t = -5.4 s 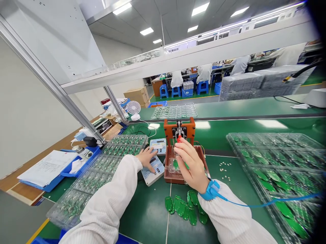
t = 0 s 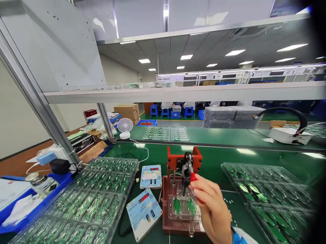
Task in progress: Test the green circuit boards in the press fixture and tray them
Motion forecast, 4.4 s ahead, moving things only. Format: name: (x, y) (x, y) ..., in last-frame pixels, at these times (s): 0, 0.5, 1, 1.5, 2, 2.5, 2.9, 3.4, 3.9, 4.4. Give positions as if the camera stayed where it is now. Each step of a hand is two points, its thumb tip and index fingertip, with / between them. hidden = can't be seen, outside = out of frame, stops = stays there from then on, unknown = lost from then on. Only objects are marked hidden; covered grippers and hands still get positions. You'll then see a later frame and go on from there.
red-handled press lever: (194, 180) (186, 136) stops
green oval circuit board: (191, 207) (191, 207) (191, 207) (194, 206) (198, 237) outside outside outside outside hidden
right hand: (199, 198)/(192, 191) (183, 129)/(181, 135) (206, 168)/(203, 163) (195, 203)/(190, 197) (199, 237)/(195, 235) outside outside outside outside outside

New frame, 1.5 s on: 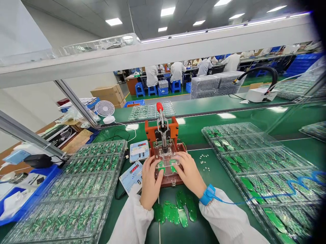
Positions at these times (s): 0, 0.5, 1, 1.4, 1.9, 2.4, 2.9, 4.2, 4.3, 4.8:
green oval circuit board: (174, 166) (176, 186) (273, 190) (263, 184) (267, 189) (267, 189) hidden hidden hidden hidden
green oval circuit board: hidden hidden (191, 201) (191, 201) (191, 201) (191, 201) (191, 201) (181, 172) (177, 168) (174, 167)
green oval circuit board: (158, 212) hidden hidden hidden hidden hidden hidden (159, 214) (159, 214) (160, 198)
left hand: (159, 169)/(160, 162) (164, 184)/(162, 180) (163, 182)/(160, 174) (162, 181)/(160, 173) (163, 183)/(165, 177) (164, 184)/(167, 179) (163, 182)/(167, 180) (158, 220)/(159, 213) (159, 221)/(159, 212) (159, 203)/(160, 199)
right hand: (175, 164)/(171, 160) (177, 186)/(174, 185) (276, 188)/(270, 183) (258, 175)/(263, 177) (269, 185)/(273, 190) (268, 182)/(271, 187) (246, 184)/(242, 186) (182, 179)/(180, 173) (176, 172)/(175, 167) (173, 172)/(172, 167)

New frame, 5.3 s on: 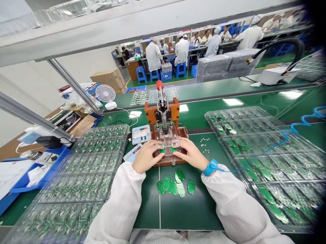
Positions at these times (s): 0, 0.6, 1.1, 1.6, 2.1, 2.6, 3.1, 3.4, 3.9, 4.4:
red-handled press lever: (159, 85) (159, 85) (159, 85) (154, 103) (162, 125) stops
left hand: (163, 152)/(164, 149) (162, 153)/(163, 149) (182, 181)/(184, 171) (182, 179)/(184, 172) (182, 178)/(184, 173) (181, 176)/(185, 172) (180, 175)/(182, 175) (150, 155)/(151, 156) (145, 160)/(144, 138) (146, 162)/(145, 139)
right hand: (174, 153)/(173, 149) (175, 151)/(174, 148) (168, 84)/(168, 81) (160, 98)/(146, 87) (170, 137)/(158, 128) (168, 143)/(161, 134) stops

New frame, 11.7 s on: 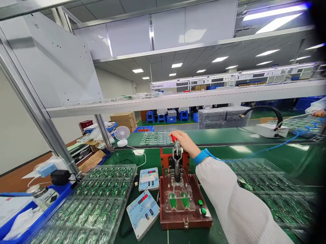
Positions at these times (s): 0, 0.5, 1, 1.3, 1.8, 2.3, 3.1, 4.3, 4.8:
green oval circuit board: (185, 201) (185, 201) (186, 201) (188, 212) (247, 240) outside outside hidden hidden
green oval circuit board: (173, 201) (173, 201) (173, 201) (174, 209) hidden hidden hidden hidden hidden
right hand: (171, 130)/(169, 138) (199, 165)/(195, 161) (186, 197)/(182, 192) (188, 208)/(185, 206) outside outside outside outside outside

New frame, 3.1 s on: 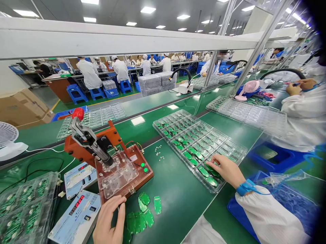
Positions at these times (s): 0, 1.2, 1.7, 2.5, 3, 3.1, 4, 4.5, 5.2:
red-handled press lever: (78, 115) (78, 115) (78, 115) (78, 115) (78, 115) (78, 115) (78, 115) (58, 121) (90, 164)
green oval circuit board: (157, 205) (158, 208) (158, 207) (130, 174) stops
green oval circuit board: (127, 238) (127, 238) (126, 238) (124, 236) (115, 186) stops
left hand: (121, 206)/(124, 202) (116, 216)/(121, 213) outside/(122, 238) outside/(121, 238) (115, 190)/(116, 184) (115, 190)/(117, 184) (149, 209)/(152, 203) (148, 205)/(149, 198) (148, 204)/(150, 197)
right hand: (207, 162)/(216, 166) (159, 211)/(157, 207) (160, 211)/(157, 208) (131, 179)/(127, 177) (131, 179)/(126, 177) (131, 178)/(126, 177) (115, 134)/(110, 127) (38, 109)/(27, 101) (104, 181)/(76, 188)

